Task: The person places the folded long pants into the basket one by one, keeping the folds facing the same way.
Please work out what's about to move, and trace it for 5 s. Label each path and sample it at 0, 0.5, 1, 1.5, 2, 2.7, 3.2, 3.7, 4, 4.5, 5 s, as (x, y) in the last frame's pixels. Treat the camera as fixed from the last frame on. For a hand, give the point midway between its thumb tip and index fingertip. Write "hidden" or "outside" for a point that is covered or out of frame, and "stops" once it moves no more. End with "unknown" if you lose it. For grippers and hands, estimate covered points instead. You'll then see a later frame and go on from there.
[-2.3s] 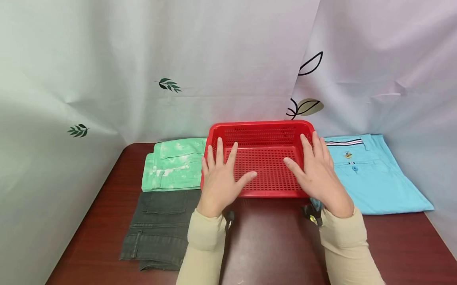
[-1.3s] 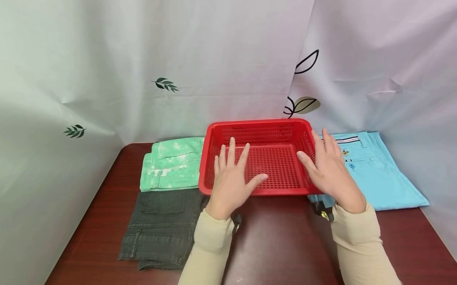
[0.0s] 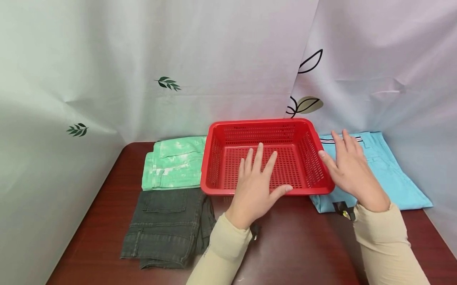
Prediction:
folded light blue pants: (373, 169) (373, 169) (373, 169) (373, 169) (373, 169) (373, 169) (373, 169) (373, 169) (351, 172) (350, 174) (350, 177)
left hand: (281, 170) (298, 178) (318, 189) (334, 202) (349, 219) (351, 227) (344, 226) (341, 227) (340, 226) (340, 229) (338, 233)
right hand: (327, 143) (336, 144) (345, 143) (347, 142) (347, 143) (347, 142) (343, 142) (342, 140) (339, 142) (336, 144) (335, 149)

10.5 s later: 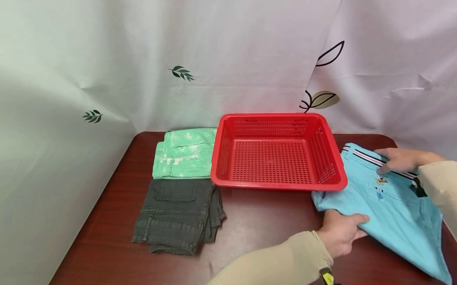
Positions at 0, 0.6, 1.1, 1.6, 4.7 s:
folded light blue pants: (386, 204) (389, 204) (394, 205) (397, 208) (387, 185)
left hand: (358, 212) (366, 218) (377, 223) (389, 230) (374, 203)

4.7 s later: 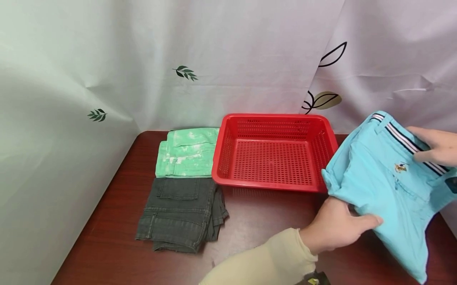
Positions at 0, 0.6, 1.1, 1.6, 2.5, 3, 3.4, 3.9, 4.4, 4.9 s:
folded light blue pants: (389, 184) (381, 180) (373, 174) (366, 171) (356, 166) (351, 163) (347, 162) (341, 160) (334, 159) (327, 153)
left hand: (376, 203) (364, 191) (352, 184) (340, 184) (321, 173) (311, 165) (303, 159) (294, 150) (287, 143) (278, 143)

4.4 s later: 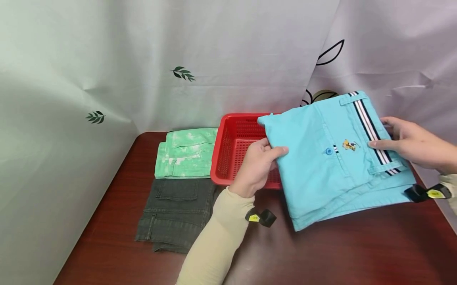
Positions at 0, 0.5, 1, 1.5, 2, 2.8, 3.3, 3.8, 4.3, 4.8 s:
folded light blue pants: (333, 158) (325, 152) (318, 149) (312, 146) (304, 142) (295, 139) (291, 139) (288, 141) (285, 143) (283, 145)
left hand: (285, 143) (275, 142) (267, 140) (259, 135) (251, 129) (244, 120) (243, 118) (241, 119) (240, 122) (239, 125)
right hand: (369, 131) (365, 129) (359, 130) (355, 130) (347, 126) (334, 123) (331, 127) (326, 130) (322, 133) (318, 137)

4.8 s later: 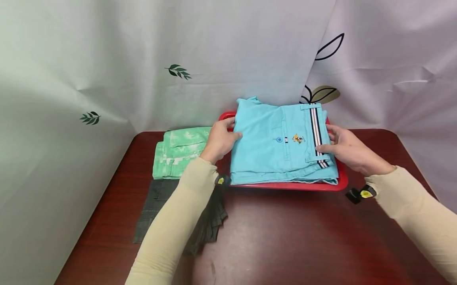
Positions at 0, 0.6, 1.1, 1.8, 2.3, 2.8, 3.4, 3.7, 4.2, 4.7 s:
folded light blue pants: (282, 143) (281, 144) (280, 144) (280, 145) (280, 145) (279, 146) (278, 149) stops
left hand: (237, 124) (236, 127) (236, 134) (238, 138) (237, 141) (239, 142) (240, 152) (240, 154) (246, 150) (248, 154)
right hand: (318, 135) (316, 139) (315, 138) (310, 145) (309, 147) (308, 148) (304, 150) (306, 152) (302, 154) (302, 155)

